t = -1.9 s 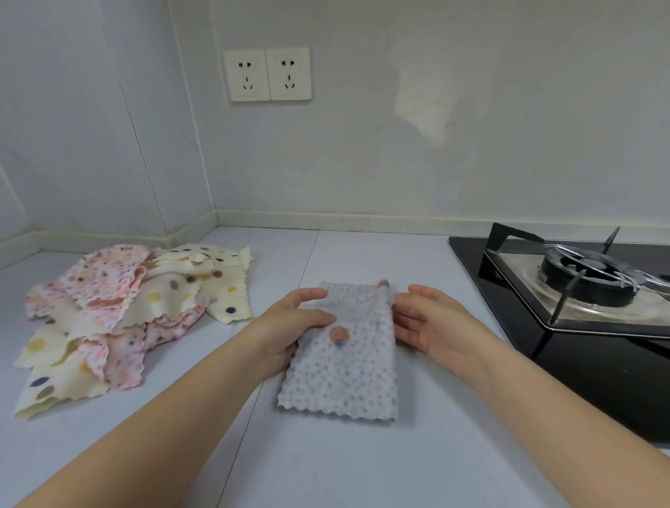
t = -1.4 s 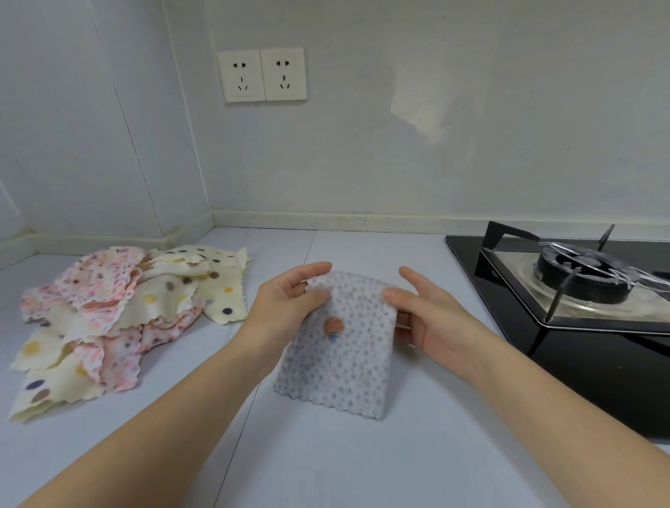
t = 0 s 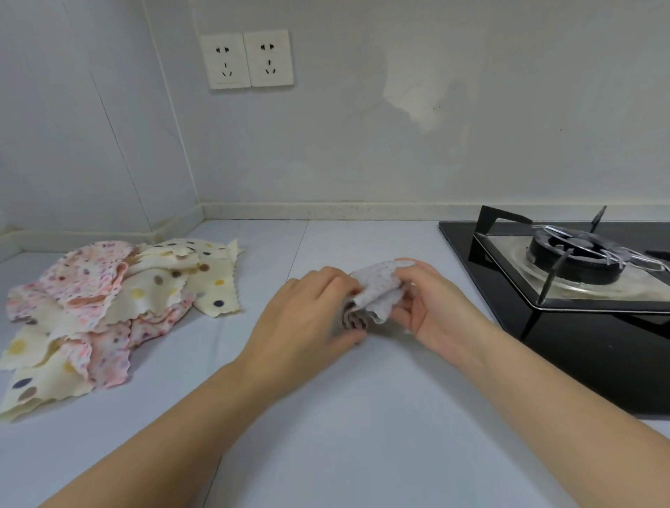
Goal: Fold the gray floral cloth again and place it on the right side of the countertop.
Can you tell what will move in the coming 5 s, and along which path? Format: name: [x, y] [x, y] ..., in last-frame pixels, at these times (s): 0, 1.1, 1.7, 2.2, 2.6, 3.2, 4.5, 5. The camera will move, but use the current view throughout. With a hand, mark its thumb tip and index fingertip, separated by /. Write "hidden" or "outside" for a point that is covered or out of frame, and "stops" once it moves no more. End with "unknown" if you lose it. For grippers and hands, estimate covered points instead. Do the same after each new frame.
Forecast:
gray floral cloth: [373, 296] [341, 302] [356, 312] [324, 295] [335, 301] [343, 292] outside hidden
left hand: [362, 330]/[356, 292] [333, 244]/[337, 268] [368, 256]/[365, 265] [310, 230]/[309, 238] [313, 248]/[306, 216] [325, 262]/[326, 255] outside unknown
right hand: [391, 273]/[383, 264] [377, 271]/[360, 276] [373, 274]/[363, 279] [363, 293]/[384, 314] [368, 286]/[381, 298] [366, 280]/[388, 287] outside unknown

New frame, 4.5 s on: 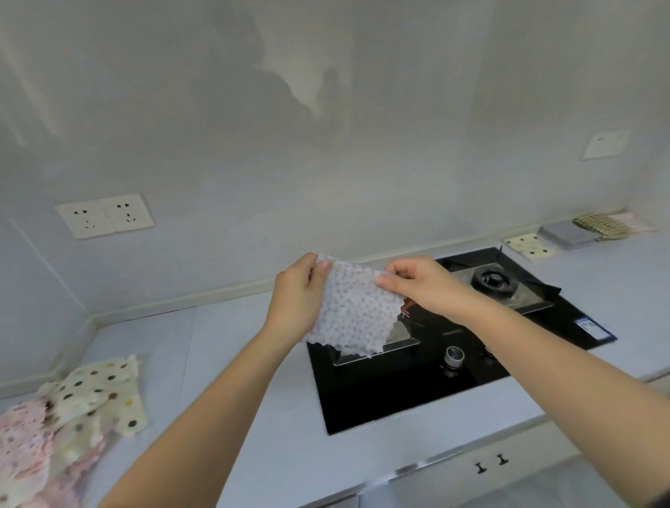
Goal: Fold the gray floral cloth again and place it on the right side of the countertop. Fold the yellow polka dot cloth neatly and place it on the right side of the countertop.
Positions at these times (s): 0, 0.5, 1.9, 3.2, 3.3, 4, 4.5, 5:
gray floral cloth: [354, 307] [582, 287] [646, 243] [574, 228] [578, 226] [574, 231] stops
left hand: [324, 258]/[312, 282] [574, 250]/[576, 273] [621, 231]/[631, 226] [560, 221]/[556, 223] [570, 223]/[559, 222] [588, 245]/[573, 233] [589, 303]/[569, 287] [476, 331]/[457, 315]
right hand: [375, 280]/[379, 293] [617, 271]/[595, 271] [647, 232]/[629, 230] [573, 219]/[576, 218] [580, 217]/[578, 215] [605, 233]/[592, 230] [594, 301]/[579, 290] [482, 321]/[466, 309]

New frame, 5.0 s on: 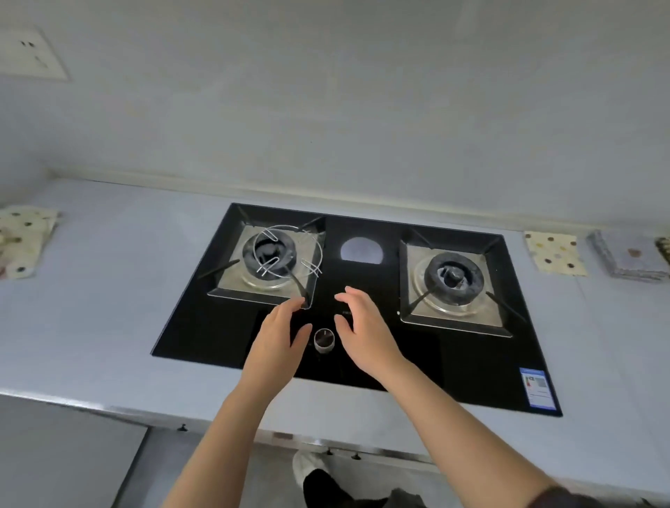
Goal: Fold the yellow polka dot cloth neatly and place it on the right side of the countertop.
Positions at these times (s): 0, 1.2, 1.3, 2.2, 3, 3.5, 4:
yellow polka dot cloth: [21, 237] outside outside outside outside outside outside
left hand: [309, 322]/[303, 294] outside outside [12, 277]/[25, 271] [25, 288]/[24, 279] [31, 292]/[28, 295] [34, 293]/[33, 293]
right hand: [336, 314]/[334, 291] [19, 267]/[19, 266] [24, 263]/[24, 264] [117, 295]/[103, 296] [96, 300]/[85, 302] [59, 309]/[58, 308] [55, 294]/[68, 293]

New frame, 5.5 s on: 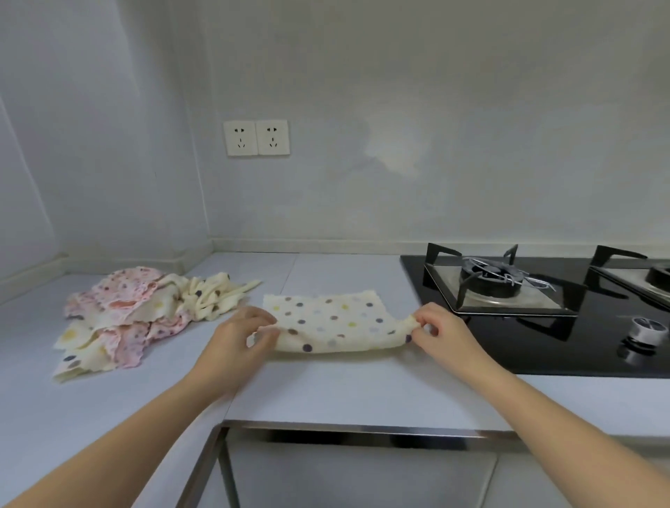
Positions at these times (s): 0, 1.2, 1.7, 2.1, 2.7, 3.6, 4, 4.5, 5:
left hand: [275, 327]/[277, 340] [266, 291]/[264, 302] [257, 299]/[258, 295] [305, 300]/[308, 309] [340, 342]/[337, 327] [327, 311]/[323, 320] [297, 320]/[324, 310] [306, 300]/[300, 312] [301, 318]/[303, 287]
right hand: [412, 334]/[416, 340] [385, 298]/[382, 292] [384, 293]/[384, 284] [355, 300]/[352, 300] [354, 311]/[347, 301] [380, 322]/[343, 298] [366, 312]/[350, 313] [353, 301]/[363, 314] [348, 306]/[355, 312]

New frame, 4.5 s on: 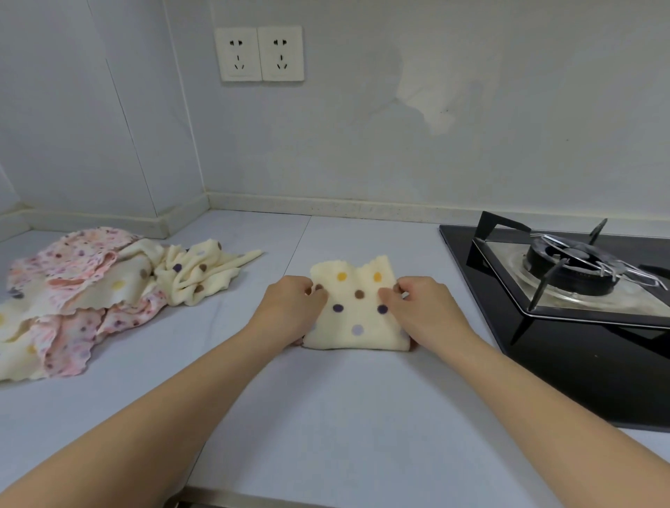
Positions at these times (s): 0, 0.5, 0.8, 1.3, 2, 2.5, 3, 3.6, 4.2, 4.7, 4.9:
yellow polka dot cloth: [356, 308] [351, 314] [359, 315] [361, 318] [352, 300] [354, 296] [349, 297] [358, 291] [371, 278] [380, 281] [384, 288]
left hand: [319, 286]/[310, 303] [311, 311]/[316, 268] [348, 314]/[348, 286] [350, 315]/[369, 292] [307, 298]/[327, 293] [357, 315]/[346, 309] [336, 310]/[333, 314] [339, 297]/[343, 290] [340, 291]/[337, 284] [345, 301]/[345, 282] [353, 311]/[339, 309]
right hand: [385, 291]/[397, 312] [377, 296]/[386, 304] [387, 286]/[388, 306] [397, 285]/[378, 269] [405, 312]/[373, 296] [376, 326]/[373, 300] [380, 315]/[383, 318] [384, 294]/[383, 287] [399, 271]/[408, 266] [402, 259]/[411, 259] [400, 260]/[409, 259]

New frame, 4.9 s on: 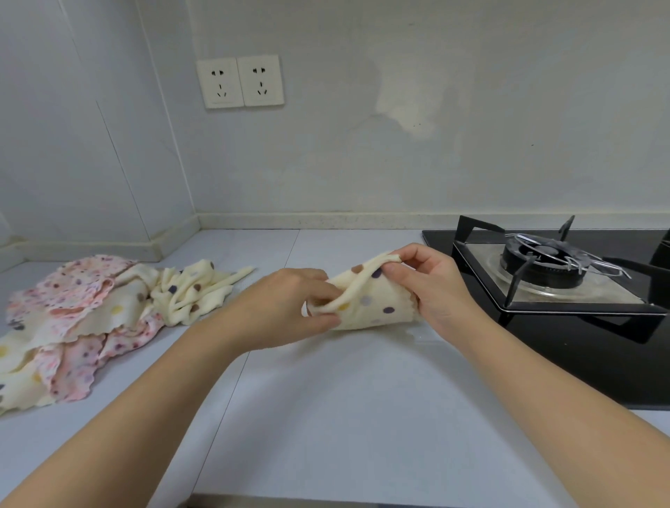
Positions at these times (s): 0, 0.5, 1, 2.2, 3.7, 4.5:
yellow polka dot cloth: [366, 295] [365, 289] [356, 296] [343, 314] outside outside
left hand: [339, 319]/[327, 318] [327, 267]/[316, 257] [311, 274]/[312, 300] [310, 283]/[305, 313] outside outside
right hand: [381, 268]/[388, 267] [396, 249]/[401, 238] [375, 275]/[371, 270] [369, 285]/[372, 305] outside outside

